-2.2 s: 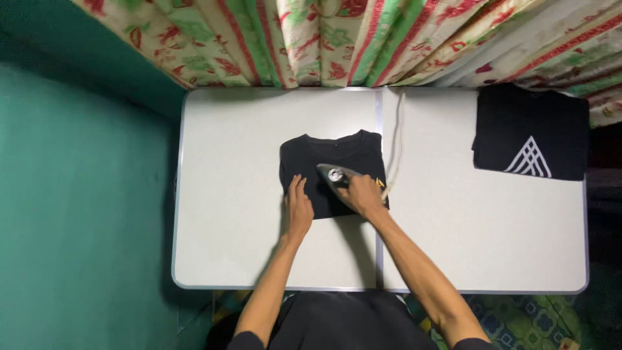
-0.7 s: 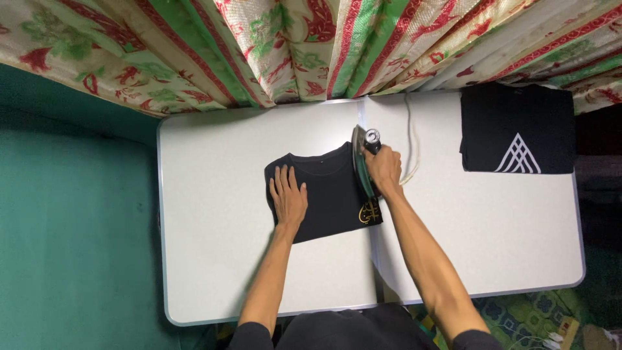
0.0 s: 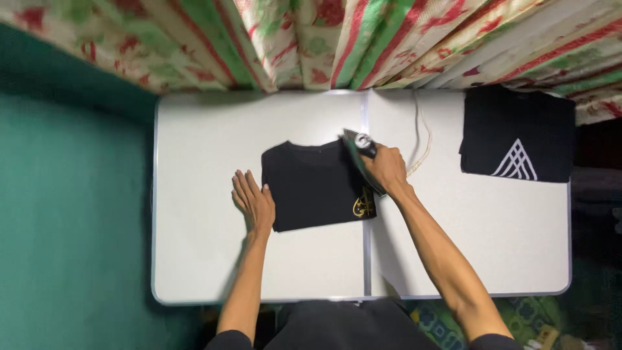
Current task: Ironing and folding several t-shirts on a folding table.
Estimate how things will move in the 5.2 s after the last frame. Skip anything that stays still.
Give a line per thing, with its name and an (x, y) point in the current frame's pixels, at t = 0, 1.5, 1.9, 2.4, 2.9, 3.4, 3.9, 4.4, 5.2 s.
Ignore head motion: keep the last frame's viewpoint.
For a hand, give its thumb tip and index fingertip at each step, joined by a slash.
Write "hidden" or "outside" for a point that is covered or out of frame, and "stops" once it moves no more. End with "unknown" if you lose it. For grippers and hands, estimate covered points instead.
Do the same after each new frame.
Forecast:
corded clothes iron: (365, 159) (288, 184) (280, 160) (273, 159) (309, 181) (358, 172) (359, 151) (361, 164) (336, 200)
left hand: (267, 185)/(247, 170) (279, 220)/(261, 208) (291, 218)/(270, 198) (285, 199)/(264, 181) (273, 182)/(268, 164) (283, 178)/(276, 159) (288, 174)/(272, 153) (287, 180)/(278, 157) (295, 210)/(276, 191)
right hand: (364, 153)/(374, 152) (284, 193)/(299, 179) (271, 158)/(287, 152) (265, 156)/(284, 149) (302, 184)/(316, 178) (353, 171)/(365, 172) (354, 139)/(367, 149) (357, 151)/(369, 165) (330, 203)/(344, 200)

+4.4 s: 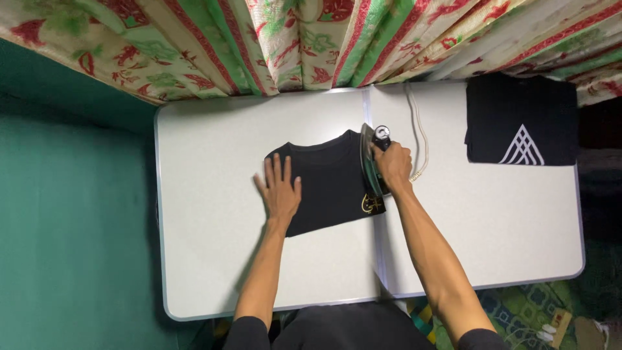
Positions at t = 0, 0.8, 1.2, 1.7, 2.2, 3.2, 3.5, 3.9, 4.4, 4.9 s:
corded clothes iron: (375, 158) (351, 196) (380, 191) (350, 196) (356, 174) (363, 162) (363, 163) (326, 192) (359, 184) (357, 166)
left hand: (300, 179)/(289, 157) (310, 209)/(289, 191) (310, 208)/(290, 190) (309, 202)/(295, 183) (303, 193)/(287, 173) (306, 191)/(289, 171) (305, 190)/(289, 170) stops
right hand: (370, 145)/(383, 159) (346, 199)/(359, 196) (374, 181)/(385, 188) (347, 198)/(358, 191) (351, 166)/(363, 171) (357, 148)/(370, 159) (356, 152)/(368, 161) (318, 199)/(326, 186) (355, 182)/(364, 183) (352, 158)/(364, 167)

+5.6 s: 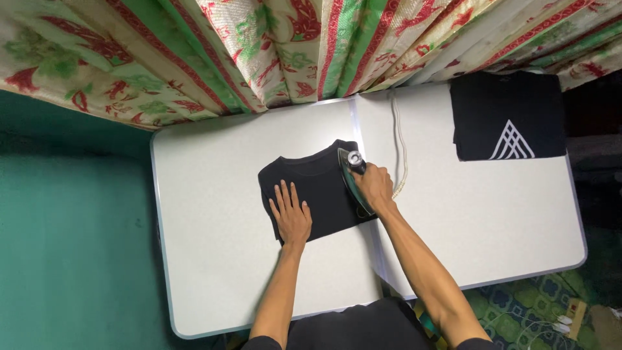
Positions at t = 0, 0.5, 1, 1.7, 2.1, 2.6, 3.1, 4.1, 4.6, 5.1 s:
corded clothes iron: (356, 178) (334, 205) (369, 211) (368, 211) (367, 193) (372, 165) (310, 232) (308, 235) (307, 240) (299, 219)
left hand: (304, 202)/(290, 184) (293, 207)/(288, 189) (299, 221)/(283, 204) (316, 222)/(299, 204) (320, 221)/(299, 204) (296, 244)/(275, 231) (285, 253)/(281, 253) (286, 251)/(276, 250) stops
right hand: (351, 169)/(363, 174) (332, 211)/(341, 203) (367, 210)/(377, 205) (367, 210)/(376, 204) (361, 188)/(374, 189) (365, 162)/(376, 160) (312, 242)/(320, 226) (308, 247)/(311, 228) (306, 254)/(301, 231) (296, 223)/(307, 210)

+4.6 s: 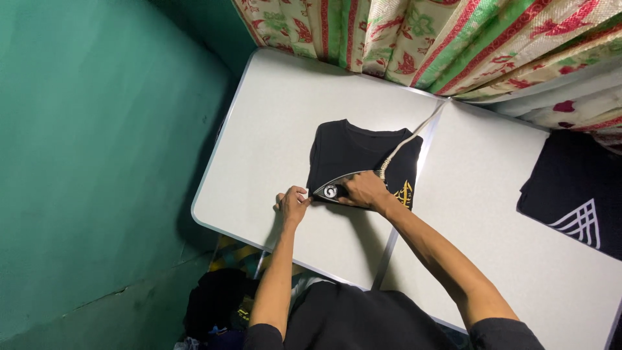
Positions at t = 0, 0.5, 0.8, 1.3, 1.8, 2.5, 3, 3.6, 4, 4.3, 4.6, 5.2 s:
corded clothes iron: (343, 191) (345, 170) (339, 189) (350, 158) (341, 138) (339, 123) (347, 134) (400, 174) (384, 163) (415, 170) (414, 154) (398, 166)
left hand: (310, 200)/(305, 193) (312, 199)/(304, 193) (308, 199)/(303, 191) (316, 195)/(306, 186) (322, 145)/(315, 143) (322, 135)/(316, 132) (319, 137)/(321, 120) (333, 152)/(323, 120) (355, 152)/(350, 125) (352, 152)/(343, 123) (365, 171)/(359, 143) (366, 175)/(359, 151)
right hand: (337, 201)/(341, 181) (341, 172)/(356, 167) (336, 200)/(340, 184) (346, 158)/(359, 149) (337, 136)/(350, 133) (336, 117)/(350, 120) (342, 133)/(357, 133) (394, 170)/(408, 175) (378, 163)/(391, 164) (411, 162)/(422, 170) (415, 143)/(424, 155) (397, 169)/(404, 166)

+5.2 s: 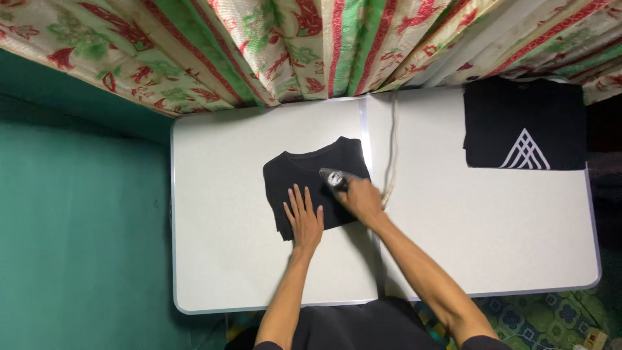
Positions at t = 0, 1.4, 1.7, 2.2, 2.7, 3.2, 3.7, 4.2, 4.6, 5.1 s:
corded clothes iron: (343, 188) (346, 205) (315, 224) (313, 211) (308, 216) (302, 213) (299, 218) (294, 209) (289, 191) (282, 179)
left hand: (319, 206)/(303, 187) (279, 241)/(255, 234) (287, 242)/(283, 241) (286, 243)/(285, 245) (287, 243)/(286, 246) (287, 244)/(285, 245) (285, 246)/(283, 246) (282, 245)/(280, 247) (281, 237)/(278, 241) (267, 177)/(262, 177)
right hand: (343, 191)/(349, 184) (346, 211)/(349, 198) (316, 238)/(319, 222) (308, 218)/(321, 209) (303, 224)/(313, 211) (298, 222)/(308, 209) (298, 226)/(307, 213) (292, 215)/(301, 201) (284, 191)/(294, 180) (276, 180)/(289, 172)

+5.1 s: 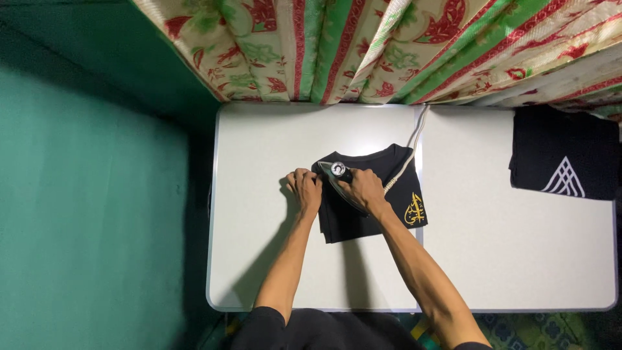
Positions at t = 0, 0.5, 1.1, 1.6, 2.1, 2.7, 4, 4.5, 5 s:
corded clothes iron: (344, 182) (337, 181) (349, 192) (407, 194) (415, 172) (424, 175) (392, 213) (436, 205) (371, 224)
left hand: (320, 178)/(315, 176) (322, 186)/(317, 174) (327, 192)/(323, 171) (329, 192)/(320, 170) (360, 192)/(345, 167) (345, 178)/(328, 158) (365, 219)/(347, 202) (345, 234)/(325, 218) (335, 242)/(331, 241)
right hand: (339, 181)/(350, 175) (335, 177)/(348, 175) (346, 194)/(356, 188) (404, 191)/(415, 194) (412, 159)/(423, 169) (422, 167)/(433, 173) (387, 221)/(394, 210) (433, 202)/(441, 200) (370, 239)/(376, 224)

